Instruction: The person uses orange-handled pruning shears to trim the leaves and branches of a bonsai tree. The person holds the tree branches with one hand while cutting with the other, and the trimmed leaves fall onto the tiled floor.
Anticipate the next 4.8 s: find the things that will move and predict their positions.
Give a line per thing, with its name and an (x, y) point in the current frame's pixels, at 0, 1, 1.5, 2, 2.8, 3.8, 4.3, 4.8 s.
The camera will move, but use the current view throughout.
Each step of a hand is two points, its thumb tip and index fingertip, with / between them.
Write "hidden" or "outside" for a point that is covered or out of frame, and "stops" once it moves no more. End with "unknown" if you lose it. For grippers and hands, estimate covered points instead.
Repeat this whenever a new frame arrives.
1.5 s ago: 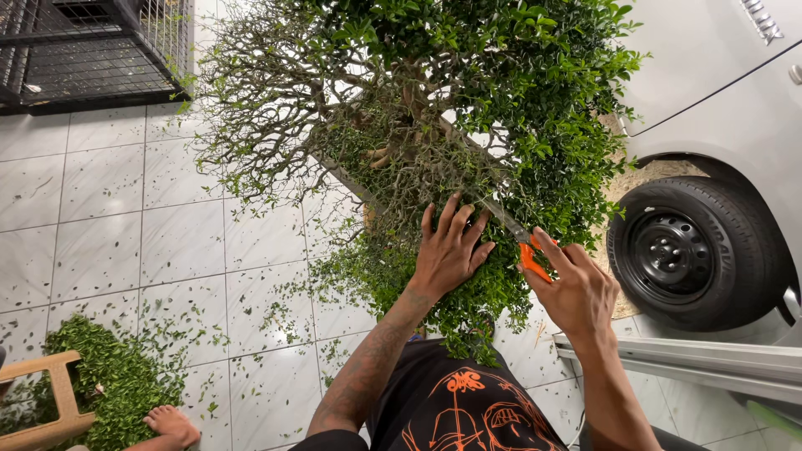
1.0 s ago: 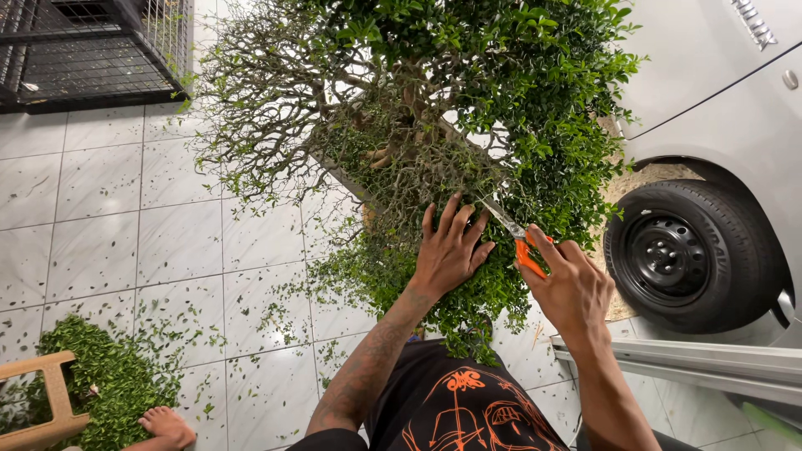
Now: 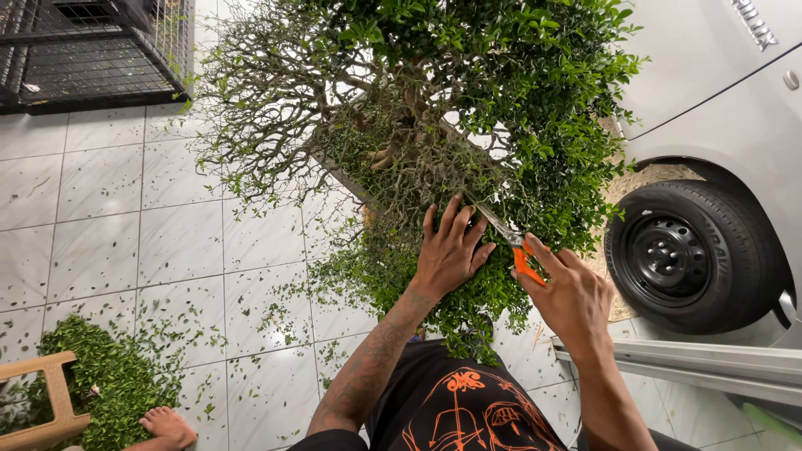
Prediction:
orange-handled pruning shears: (518, 244) (515, 236) (522, 245) (523, 239) (522, 243) (530, 247) (527, 247) (534, 253)
right hand: (521, 274)/(530, 237) (512, 265)/(526, 228) (521, 278)/(531, 240) (526, 268)/(534, 231) (531, 276)/(533, 240) (528, 274)/(539, 237) (520, 276)/(532, 245) (532, 283)/(545, 248)

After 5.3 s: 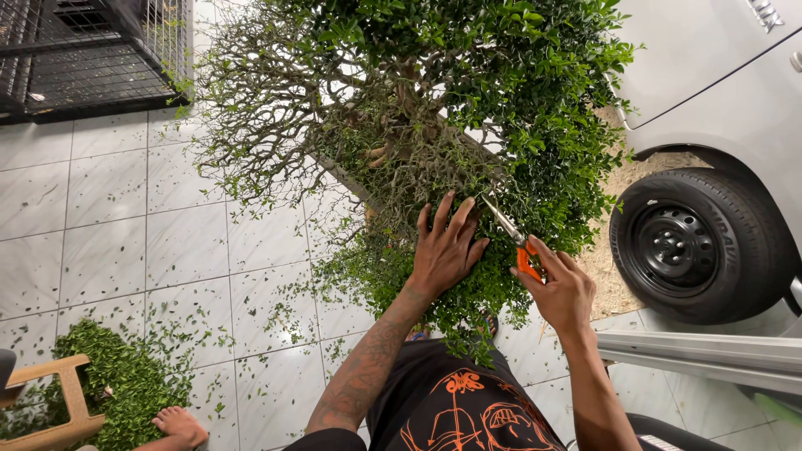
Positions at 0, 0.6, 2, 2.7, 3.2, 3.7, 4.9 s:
orange-handled pruning shears: (521, 244) (534, 245) (533, 244) (531, 245) (538, 250) (528, 246) (524, 239)
right hand: (518, 274)/(532, 241) (534, 271)/(546, 238) (534, 272)/(542, 237) (532, 274)/(538, 236) (533, 280)/(546, 241) (524, 278)/(534, 241) (525, 267)/(531, 231)

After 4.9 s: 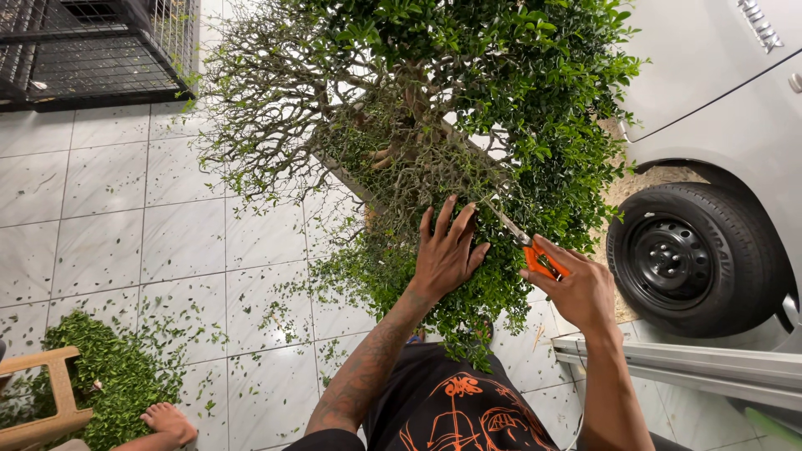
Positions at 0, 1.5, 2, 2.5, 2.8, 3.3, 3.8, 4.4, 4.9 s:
orange-handled pruning shears: (528, 244) (522, 257) (521, 254) (519, 254) (520, 256) (513, 257) (508, 256) (504, 249) (499, 252)
right hand: (527, 272)/(535, 236) (527, 269)/(522, 259) (524, 267)/(525, 254) (526, 276)/(530, 258) (525, 274)/(525, 257) (517, 270)/(510, 261) (512, 270)/(502, 263) (509, 261)/(499, 257) (506, 259)/(491, 261)

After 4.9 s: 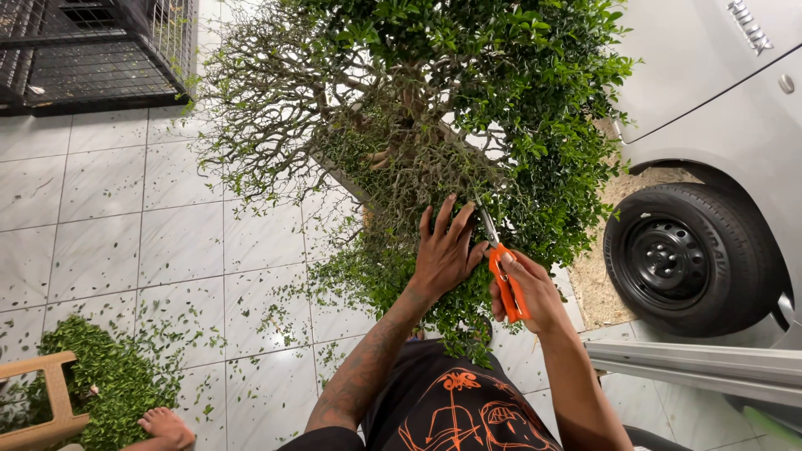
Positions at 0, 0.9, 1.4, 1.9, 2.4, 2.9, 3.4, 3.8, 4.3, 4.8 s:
orange-handled pruning shears: (496, 249) (504, 253) (501, 249) (500, 248) (502, 250) (508, 252) (571, 273) (586, 265) (535, 232) (552, 230)
left hand: (488, 242)/(469, 229) (487, 242)/(467, 228) (487, 242)/(470, 226) (488, 242)/(470, 227) (487, 242)/(470, 227) (488, 242)/(470, 228) (499, 239)/(485, 203) (495, 243)/(488, 209) (492, 240)/(484, 215) (493, 238)/(480, 205)
right hand: (503, 256)/(488, 258) (516, 258)/(492, 269) (502, 260)/(497, 254) (505, 261)/(492, 257) (506, 260)/(496, 258) (511, 266)/(504, 259) (570, 301)/(570, 271) (584, 298)/(590, 257) (540, 259)/(540, 224) (552, 258)/(557, 215)

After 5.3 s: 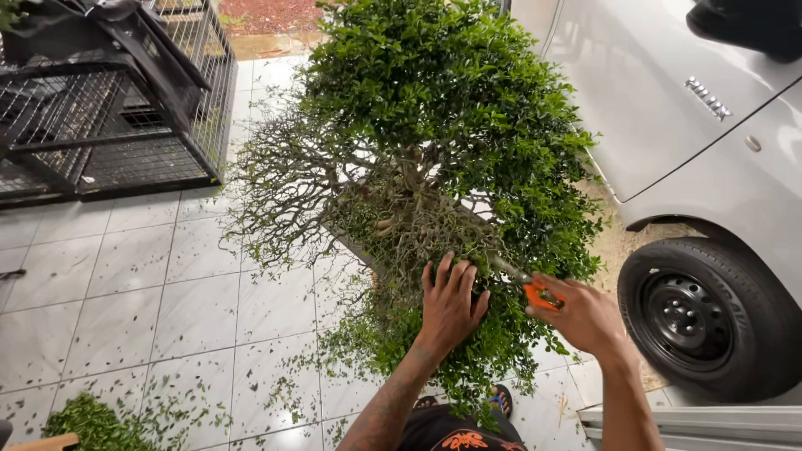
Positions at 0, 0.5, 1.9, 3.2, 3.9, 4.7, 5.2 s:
orange-handled pruning shears: (528, 283) (536, 297) (527, 299) (525, 265) (519, 263) (527, 274) (519, 289)
right hand: (529, 310)/(529, 278) (535, 324)/(538, 287) (532, 328)/(534, 291) (535, 292)/(531, 253) (528, 287)/(524, 258) (533, 296)/(531, 268) (523, 299)/(519, 292)

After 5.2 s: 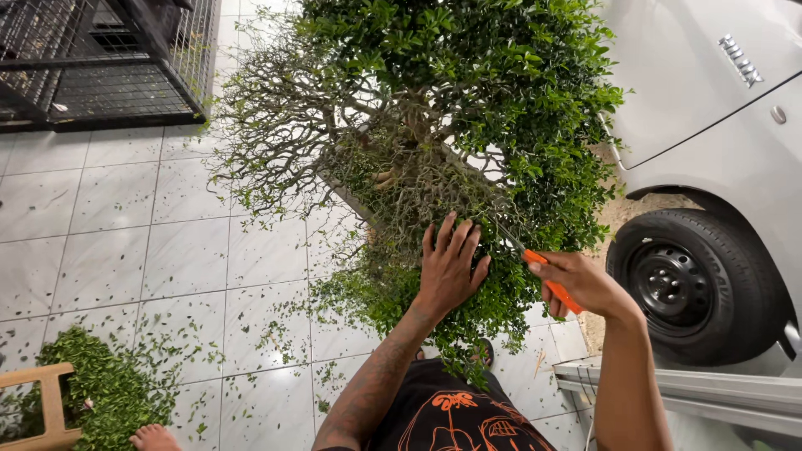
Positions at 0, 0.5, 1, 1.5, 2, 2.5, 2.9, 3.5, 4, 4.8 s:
orange-handled pruning shears: (526, 254) (523, 256) (523, 252) (530, 269) (526, 270) (525, 270) (530, 273) (519, 287) (529, 289) (523, 266)
right hand: (530, 266)/(525, 257) (523, 266)/(519, 264) (527, 263)/(523, 259) (530, 283)/(529, 273) (529, 282)/(522, 278) (531, 283)/(522, 279) (538, 284)/(521, 285) (521, 310)/(525, 292) (523, 311)/(534, 289) (521, 297)/(531, 261)

